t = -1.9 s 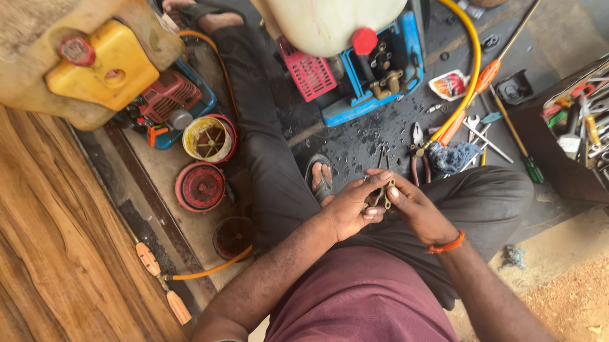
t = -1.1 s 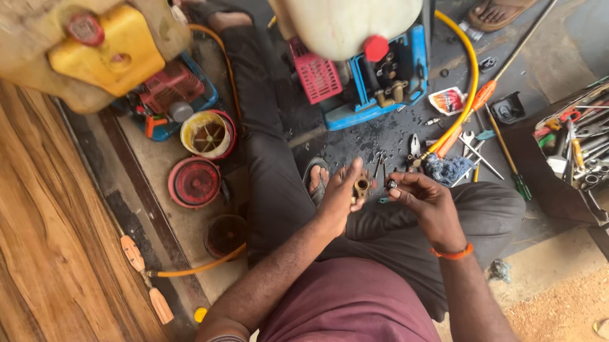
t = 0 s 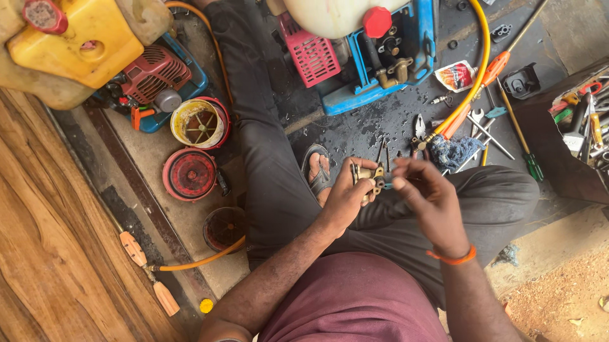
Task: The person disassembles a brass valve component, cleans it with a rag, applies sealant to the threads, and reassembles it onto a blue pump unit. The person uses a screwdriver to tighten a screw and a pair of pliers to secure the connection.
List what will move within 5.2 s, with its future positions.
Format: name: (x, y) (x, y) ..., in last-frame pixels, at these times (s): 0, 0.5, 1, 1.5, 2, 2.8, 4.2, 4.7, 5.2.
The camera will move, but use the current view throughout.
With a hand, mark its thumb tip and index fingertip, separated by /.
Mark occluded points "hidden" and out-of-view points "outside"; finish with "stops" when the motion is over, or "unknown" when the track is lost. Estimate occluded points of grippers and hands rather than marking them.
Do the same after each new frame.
brass valve body: (369, 177) (381, 182) (381, 181) (382, 186) (379, 190) (383, 186) (341, 189) (335, 183) (360, 166)
small black valve insert: hidden (389, 193) (391, 188) (392, 191) (387, 195) hidden (346, 184) (340, 177) hidden
yellow hose with brass fitting: (484, 59) (484, 59) (484, 59) (484, 59) (484, 59) (484, 59) (484, 59) (470, 49) (422, 103)
left hand: (371, 184)/(372, 169) (381, 189)/(385, 176) (380, 191)/(385, 174) (383, 194)/(387, 176) (379, 193)/(381, 181) (369, 171)/(382, 171) (321, 156)/(349, 176) (312, 149)/(340, 169) (344, 136)/(366, 152)
right hand: (395, 181)/(396, 161) (398, 192)/(390, 166) (392, 195)/(390, 165) (396, 198)/(388, 170) (397, 195)/(386, 176) (382, 198)/(389, 169) (397, 175)/(391, 150) (414, 140)/(410, 126) (382, 168)/(374, 149)

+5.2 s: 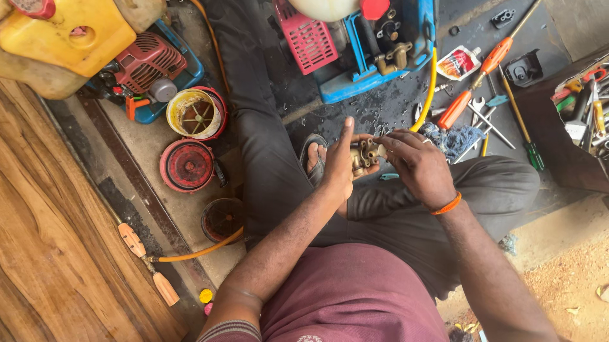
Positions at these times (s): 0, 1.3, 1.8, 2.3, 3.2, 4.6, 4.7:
brass valve body: (364, 155) (332, 156) (342, 161) (347, 166) (376, 153) (388, 159) (386, 162)
yellow hose with brass fitting: (431, 90) (406, 94) (428, 102) (445, 117) (470, 103) (482, 91) (484, 98)
left hand: (349, 124)/(371, 141) (329, 133)/(333, 142) (339, 139)/(342, 147) (345, 140)/(349, 150) (374, 132)/(378, 137) (389, 138)/(390, 143) (389, 139)/(390, 145)
right hand: (386, 157)/(379, 137) (402, 145)/(404, 145) (386, 135)/(387, 125) (379, 138)/(382, 128) (415, 167)/(405, 163) (394, 168)/(398, 166) (393, 168)/(398, 167)

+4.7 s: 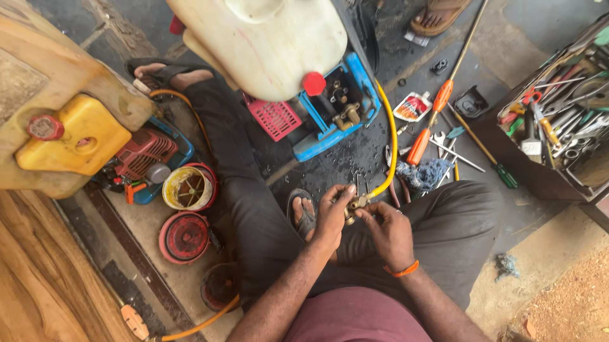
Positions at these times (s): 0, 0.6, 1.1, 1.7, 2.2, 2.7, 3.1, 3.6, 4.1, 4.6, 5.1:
brass valve body: (353, 208) (354, 212) (354, 210) (351, 209) (352, 210) (343, 215) (353, 206) (349, 211) (349, 210) (348, 207) (338, 213)
yellow hose with brass fitting: (393, 147) (395, 148) (393, 149) (390, 145) (393, 148) (380, 151) (393, 146) (389, 148) (386, 145) (387, 144) (380, 148)
left hand: (351, 187)/(354, 192) (350, 192)/(353, 196) (351, 192)/(354, 196) (346, 189)/(350, 192) (346, 191)/(350, 194) (340, 194)/(344, 194) (350, 188)/(353, 189) (345, 192)/(349, 194) (345, 190)/(349, 193) (345, 189)/(350, 195) (335, 192)/(342, 201)
right hand: (358, 213)/(365, 211) (357, 219)/(365, 215) (356, 215)/(361, 211) (354, 216)/(362, 217) (352, 218)/(360, 218) (346, 219)/(346, 212) (352, 213)/(354, 204) (351, 215)/(352, 210) (349, 216)/(355, 214) (350, 212)/(354, 210) (403, 198)/(392, 197)

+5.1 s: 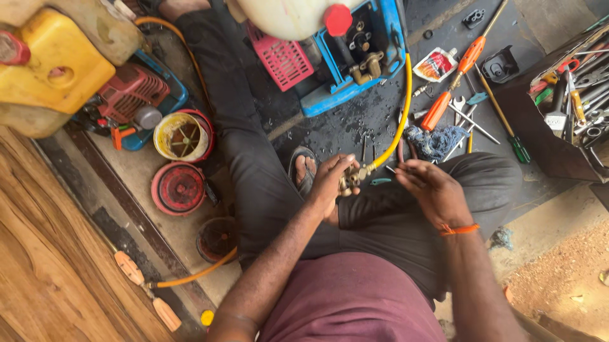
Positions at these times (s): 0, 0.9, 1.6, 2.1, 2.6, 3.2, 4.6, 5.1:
brass valve body: (350, 181) (356, 190) (354, 191) (353, 193) (354, 185) (347, 180) (324, 149) (308, 128)
yellow hose with brass fitting: (406, 114) (405, 116) (410, 116) (412, 120) (428, 121) (404, 115) (368, 119) (334, 93)
left hand: (349, 157)/(356, 168) (354, 166)/(359, 169) (352, 170)/(357, 174) (349, 171)/(355, 173) (360, 169)/(364, 164) (346, 170)/(352, 164) (323, 142)/(329, 123) (300, 110)/(305, 94)
right hand: (422, 170)/(409, 168) (366, 179)/(361, 173) (360, 179)/(369, 178) (368, 181)/(375, 173) unknown

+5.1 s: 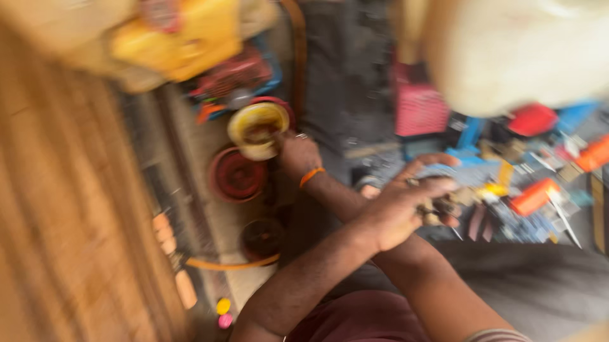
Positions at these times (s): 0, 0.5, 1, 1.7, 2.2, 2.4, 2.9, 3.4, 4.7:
brass valve body: (442, 206) (435, 203) (434, 240) (438, 245) (443, 249) (444, 245) (421, 218) (419, 222) (431, 242)
yellow hose with brass fitting: (498, 187) (527, 206) (535, 239) (522, 230) (524, 222) (520, 214) (506, 207) (508, 204) (505, 224)
yellow-white strainer cup: (258, 129) (455, 205) (455, 168) stops
T-handle socket wrench: (569, 229) (569, 229) (569, 229) (569, 229) (569, 229) (569, 229) (569, 229) (517, 221) (549, 266)
left hand: (442, 184)/(451, 166) (435, 182)/(449, 184) (440, 224)/(448, 215) (440, 226)/(448, 224) (450, 229)/(455, 234) (446, 223)/(454, 229) (422, 194)/(431, 201) (421, 195)/(428, 202) (437, 218)/(437, 226)
right hand: (285, 148)/(278, 136) (455, 231)/(462, 218) (447, 210)/(454, 200) (492, 241)/(492, 236) (502, 262)/(506, 250) (488, 255)/(500, 239) (545, 263)/(565, 262) (541, 211)/(541, 213) outside

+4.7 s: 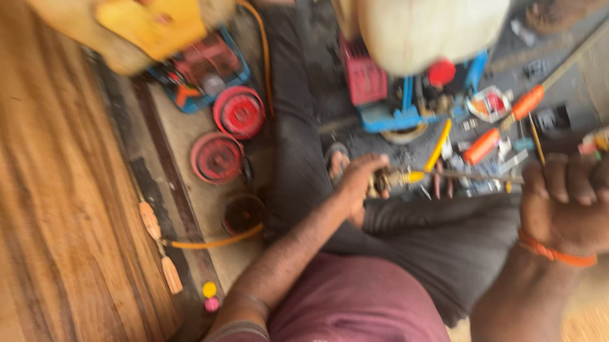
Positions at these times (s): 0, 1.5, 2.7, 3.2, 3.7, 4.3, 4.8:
T-handle socket wrench: (476, 177) (510, 197) (536, 207) (520, 216) (506, 222) (484, 197) (493, 195)
right hand: outside/(596, 208) outside outside/(608, 225) outside (570, 226)/(507, 207) outside (576, 230)/(552, 202)

